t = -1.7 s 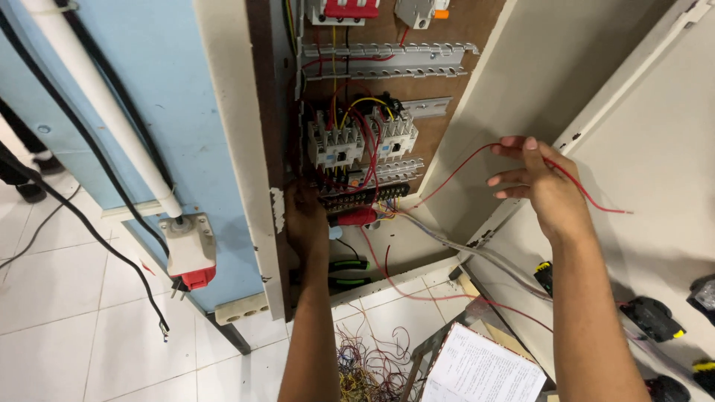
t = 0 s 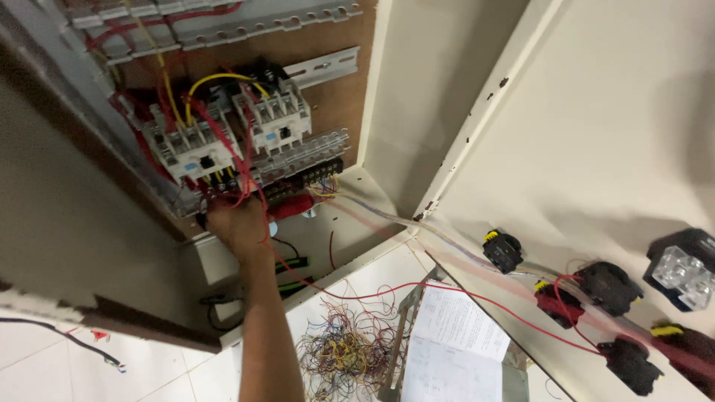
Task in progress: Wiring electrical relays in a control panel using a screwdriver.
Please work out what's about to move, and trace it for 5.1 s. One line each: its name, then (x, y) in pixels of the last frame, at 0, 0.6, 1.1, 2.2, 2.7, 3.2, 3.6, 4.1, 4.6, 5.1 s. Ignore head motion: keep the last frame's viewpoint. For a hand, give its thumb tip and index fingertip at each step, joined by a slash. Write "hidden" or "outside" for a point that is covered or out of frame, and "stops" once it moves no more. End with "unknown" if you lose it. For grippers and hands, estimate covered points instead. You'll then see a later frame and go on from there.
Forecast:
long red wire: (458, 255) (467, 230) (478, 200) (444, 229) (434, 192) (447, 204) (471, 224) (495, 214) (485, 223) (471, 242)
left hand: (248, 192)/(242, 186) (277, 182)/(298, 196) (326, 173)/(332, 155) (323, 190)/(335, 190) (348, 156)/(365, 156) (373, 138)/(384, 143) (378, 134)/(389, 145) (379, 136)/(387, 152) (386, 155)/(393, 183) (323, 193)/(304, 214)

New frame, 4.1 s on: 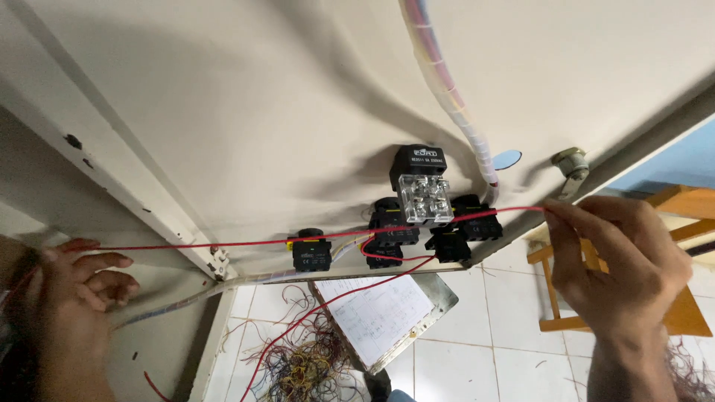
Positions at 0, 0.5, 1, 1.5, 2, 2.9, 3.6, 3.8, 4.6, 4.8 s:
long red wire: (246, 242) (255, 244) (267, 261) (293, 288) (298, 284) (410, 243) (432, 231) (406, 242) (378, 250) (393, 248)
cream metal cabinet door with switches: (369, 117) (369, 117) (369, 117) (369, 117) (369, 117) (409, 123) (391, 114) (385, 116) stops
left hand: (50, 249)/(96, 247) (97, 252)/(147, 264) (76, 346)/(73, 393) unknown
right hand: (552, 201)/(555, 203) (502, 232)/(501, 223) (496, 236)/(498, 236) (506, 218)/(505, 217) (506, 224)/(504, 219) (509, 233)/(511, 237) (515, 245)/(511, 242) (522, 246)/(518, 244) (512, 248)/(512, 244) (508, 249)/(509, 250)

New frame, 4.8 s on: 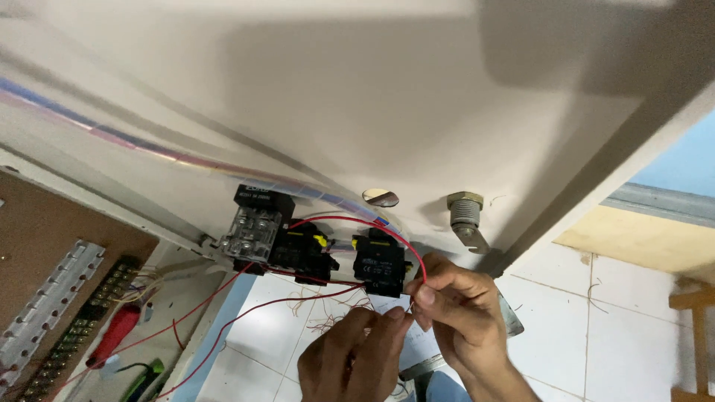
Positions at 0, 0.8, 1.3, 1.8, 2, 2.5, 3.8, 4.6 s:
long red wire: (237, 275) (239, 278) (242, 272) (245, 272) (255, 270) (272, 263) (234, 276) (223, 296)
cream metal cabinet door with switches: (324, 134) (324, 134) (324, 134) (322, 131) (317, 135) (311, 132) (331, 112) (331, 112)
left hand: (403, 323)/(393, 313) (413, 324)/(403, 319) (391, 325)/(388, 312) (399, 321)/(401, 326) (393, 323)/(397, 331) (385, 336)/(395, 333) outside (143, 355)/(117, 342)
right hand: (419, 296)/(421, 297) (422, 295)/(420, 303) (416, 297)/(421, 302) (417, 308)/(417, 310) (410, 314)/(415, 313) (429, 323)/(430, 320) (438, 278)/(439, 275) (423, 300)/(421, 289)

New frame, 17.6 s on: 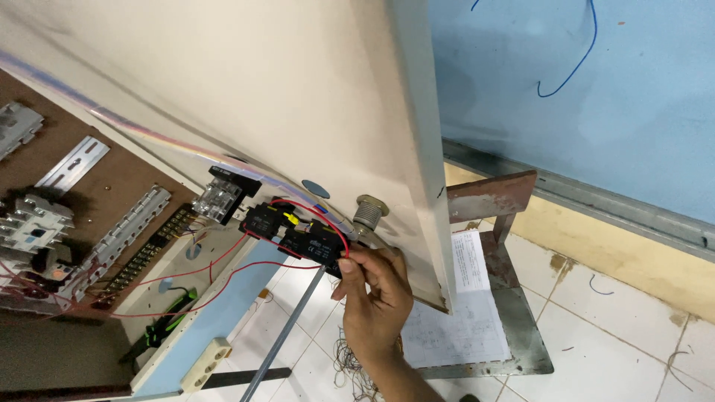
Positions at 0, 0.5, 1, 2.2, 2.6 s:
long red wire: (237, 243) (238, 246) (237, 245) (251, 223) (254, 217)
screwdriver with red and black handle: hidden hidden (264, 368) (326, 313) (315, 310)
right hand: (347, 260)/(345, 255) (347, 261)/(347, 256) (349, 259)/(350, 254) (389, 172)/(386, 163) (385, 152)/(381, 146)

